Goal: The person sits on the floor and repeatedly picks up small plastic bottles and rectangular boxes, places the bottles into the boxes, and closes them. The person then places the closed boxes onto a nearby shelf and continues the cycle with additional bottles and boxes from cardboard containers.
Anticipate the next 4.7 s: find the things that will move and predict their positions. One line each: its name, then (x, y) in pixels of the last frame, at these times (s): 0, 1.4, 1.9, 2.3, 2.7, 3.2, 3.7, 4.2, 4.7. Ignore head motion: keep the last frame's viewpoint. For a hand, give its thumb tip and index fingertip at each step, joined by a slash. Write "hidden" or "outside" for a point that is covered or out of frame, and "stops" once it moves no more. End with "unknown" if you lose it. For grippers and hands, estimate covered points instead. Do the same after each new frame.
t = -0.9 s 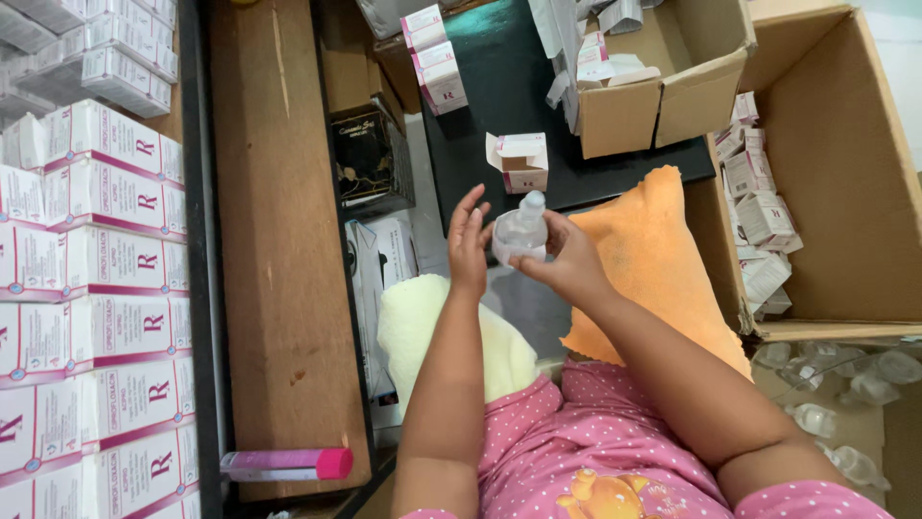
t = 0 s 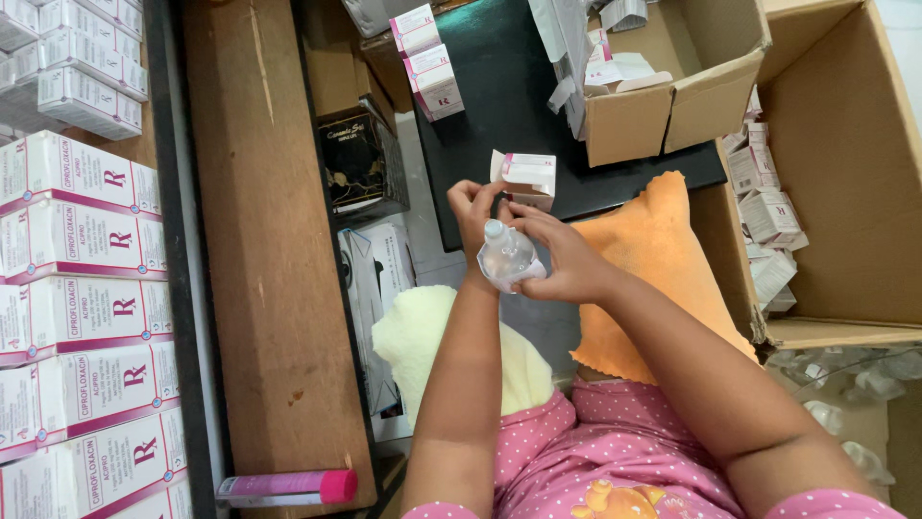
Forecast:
clear plastic bottle: (507, 257) (518, 211) (537, 173) (521, 165) (511, 163) (503, 167) (496, 163) (511, 163) (504, 171)
small white and pink medicine box: (527, 180) (530, 165) (508, 170) (507, 169) (500, 167) (493, 171) (488, 169) (496, 169) (492, 176)
left hand: (505, 204)/(504, 184) (525, 207)/(512, 184) (502, 207)/(492, 159) (508, 201)/(492, 159) (505, 204)/(486, 156) (499, 206)/(474, 154) (497, 201)/(470, 153) (504, 205)/(485, 151) (519, 197)/(473, 150)
right hand: (522, 288)/(507, 234) (527, 241)/(524, 190) (531, 201)/(550, 150) (514, 195)/(535, 145) (504, 188)/(527, 140) (503, 193)/(521, 143) (501, 192)/(519, 140) (508, 186)/(528, 144) (505, 195)/(519, 151)

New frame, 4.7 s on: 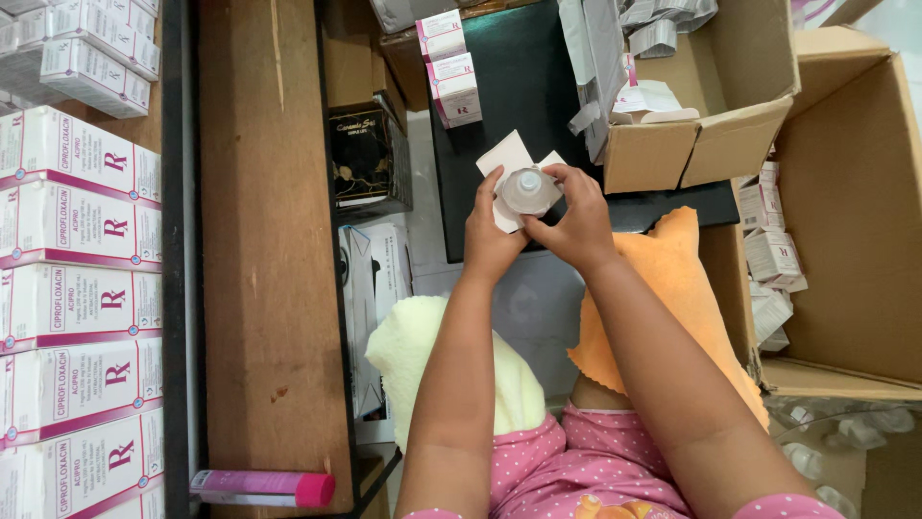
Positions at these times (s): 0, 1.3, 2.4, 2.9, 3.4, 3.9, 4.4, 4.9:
left hand: (540, 219)/(499, 166) (534, 222)/(496, 176) (540, 231)/(507, 186) (525, 221)/(496, 189) (526, 221)/(527, 197) (516, 215)/(493, 195) (518, 220)/(508, 186) (515, 222)/(509, 188)
right hand: (526, 216)/(547, 173) (513, 220)/(543, 181) (525, 219)/(535, 180) (546, 196)/(555, 158) (550, 187)/(560, 140) (532, 204)/(531, 191) (534, 201)/(531, 190) (527, 215)/(526, 201)

